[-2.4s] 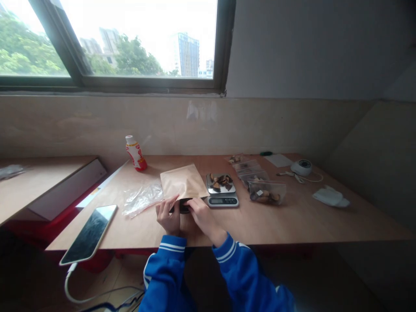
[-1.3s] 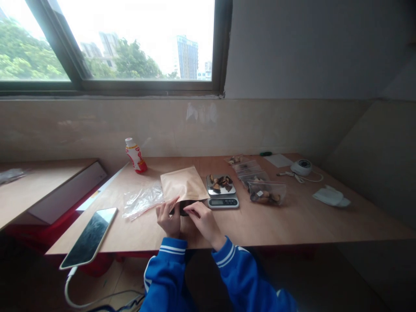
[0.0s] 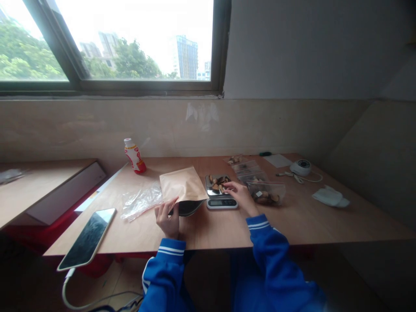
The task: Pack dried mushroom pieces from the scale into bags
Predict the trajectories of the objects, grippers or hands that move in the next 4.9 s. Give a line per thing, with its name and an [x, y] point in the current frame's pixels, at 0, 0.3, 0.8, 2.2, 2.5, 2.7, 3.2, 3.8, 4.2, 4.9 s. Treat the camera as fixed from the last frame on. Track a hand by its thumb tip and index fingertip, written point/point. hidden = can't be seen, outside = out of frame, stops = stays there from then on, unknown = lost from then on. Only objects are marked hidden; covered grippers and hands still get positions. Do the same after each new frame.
dark dried mushroom piece: hidden hidden hidden hidden hidden hidden [184, 209] [197, 201] [214, 173] hidden

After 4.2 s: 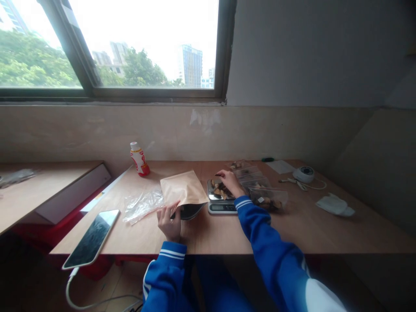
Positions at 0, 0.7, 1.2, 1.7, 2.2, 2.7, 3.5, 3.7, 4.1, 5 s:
brown kraft paper pouch: [184, 192] [184, 190] [185, 181] [181, 182] stops
clear zip bag: hidden hidden hidden hidden [148, 208] [182, 205] [202, 192] [203, 194] [210, 200] [200, 209]
left hand: [178, 206]/[178, 202] [178, 205]/[179, 202] [185, 203]/[185, 196] [170, 208]/[159, 201] [159, 209]/[158, 211] [182, 200]/[180, 201] [206, 214]/[206, 202] [203, 214]/[204, 204] [196, 209]/[197, 202] [191, 207]/[191, 208]
right hand: [220, 177]/[216, 175] [211, 193]/[202, 199] [205, 234]/[197, 237] [213, 225]/[207, 228] [214, 224]/[208, 227] [199, 229]/[196, 218] [210, 208]/[205, 206] [208, 207]/[206, 209] [226, 193]/[224, 196] [225, 196]/[224, 189]

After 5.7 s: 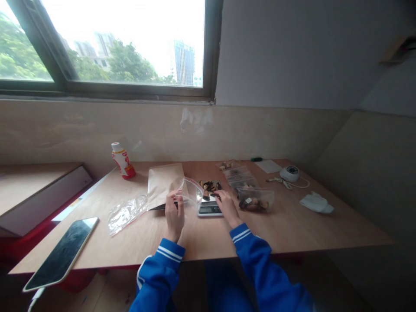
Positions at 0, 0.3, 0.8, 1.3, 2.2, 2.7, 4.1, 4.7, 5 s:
clear zip bag: [189, 194] [198, 207] [198, 208] [198, 215] [196, 219] stops
pinch of dried mushroom pieces: [214, 193] [217, 193] [202, 191] hidden hidden hidden hidden hidden hidden
pinch of dried mushroom pieces: hidden hidden hidden [210, 192] [197, 205] hidden hidden hidden hidden
pinch of dried mushroom pieces: hidden hidden hidden hidden hidden hidden [213, 188] [198, 201] [194, 203]
left hand: [179, 197]/[180, 195] [189, 205]/[188, 202] [188, 204]/[187, 201] [187, 209]/[187, 208] [189, 212]/[188, 210] stops
right hand: [217, 196]/[212, 193] [219, 195]/[216, 192] [203, 188]/[202, 183] [209, 197]/[205, 191] [202, 203]/[198, 202] [213, 194]/[211, 188] [213, 190]/[211, 187] [203, 201]/[199, 202] [195, 198]/[191, 192]

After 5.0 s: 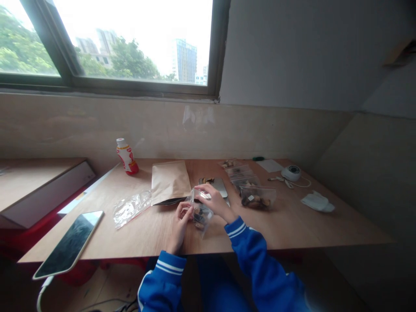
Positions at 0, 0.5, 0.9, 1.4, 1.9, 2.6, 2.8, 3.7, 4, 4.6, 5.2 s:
clear zip bag: [202, 213] [202, 212] [202, 213] [203, 213] [202, 214] [202, 211] [202, 210] [206, 218] [208, 219] stops
pinch of dried mushroom pieces: [210, 181] [209, 185] [213, 187] [202, 189] hidden hidden hidden hidden hidden hidden hidden
right hand: [200, 194]/[195, 187] [209, 189]/[206, 184] [214, 189]/[210, 188] [203, 190]/[200, 186] [205, 184]/[199, 178] [209, 189]/[205, 187] [202, 210]/[209, 191] [222, 206]/[219, 207] [225, 205]/[222, 207] [231, 204]/[226, 205] [232, 205]/[228, 206]

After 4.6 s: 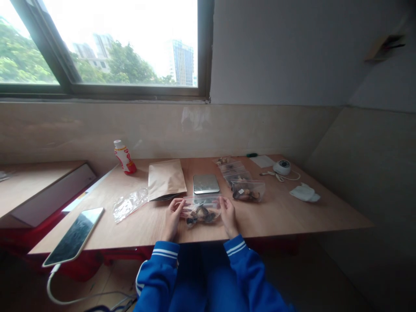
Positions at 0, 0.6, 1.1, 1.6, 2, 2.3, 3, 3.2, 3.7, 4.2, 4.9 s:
left hand: [185, 201]/[185, 201] [186, 202]/[185, 202] [185, 202]/[187, 203] [188, 203]/[188, 205] [186, 202]/[188, 204] [190, 204]/[191, 204] [191, 205]/[191, 206] [190, 205]/[192, 205] [192, 207]/[193, 208] [197, 205]/[197, 205] [198, 204]/[198, 204]
right hand: [221, 197]/[217, 198] [222, 197]/[219, 199] [217, 198]/[215, 197] [218, 199]/[217, 199] [217, 200]/[216, 200] [213, 201]/[211, 201] [214, 201]/[212, 200] [210, 203]/[210, 202] stops

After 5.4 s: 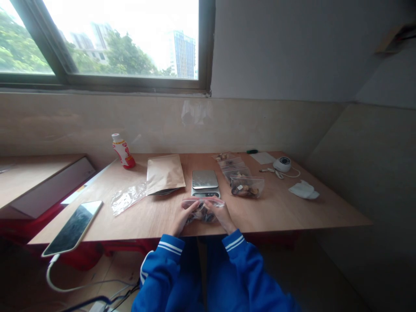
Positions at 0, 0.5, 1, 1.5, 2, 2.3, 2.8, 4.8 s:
brown kraft paper pouch: [165, 174] [165, 174] [165, 174] [165, 174] [165, 174] [165, 174] [165, 174] [177, 182]
clear zip bag: [202, 211] [203, 211] [203, 211] [203, 210] [202, 210] [204, 211] [248, 194] [246, 194]
left hand: [199, 201]/[200, 199] [201, 202]/[201, 201] [202, 202]/[204, 200] [202, 202]/[203, 201] [186, 195]/[196, 199] [185, 195]/[196, 201] [190, 196]/[200, 205] [173, 191]/[174, 186]
right hand: [205, 201]/[204, 200] [207, 201]/[207, 203] [205, 201]/[203, 201] [204, 201]/[203, 202] [216, 194]/[210, 198] [223, 194]/[213, 199] [266, 181]/[265, 185] unknown

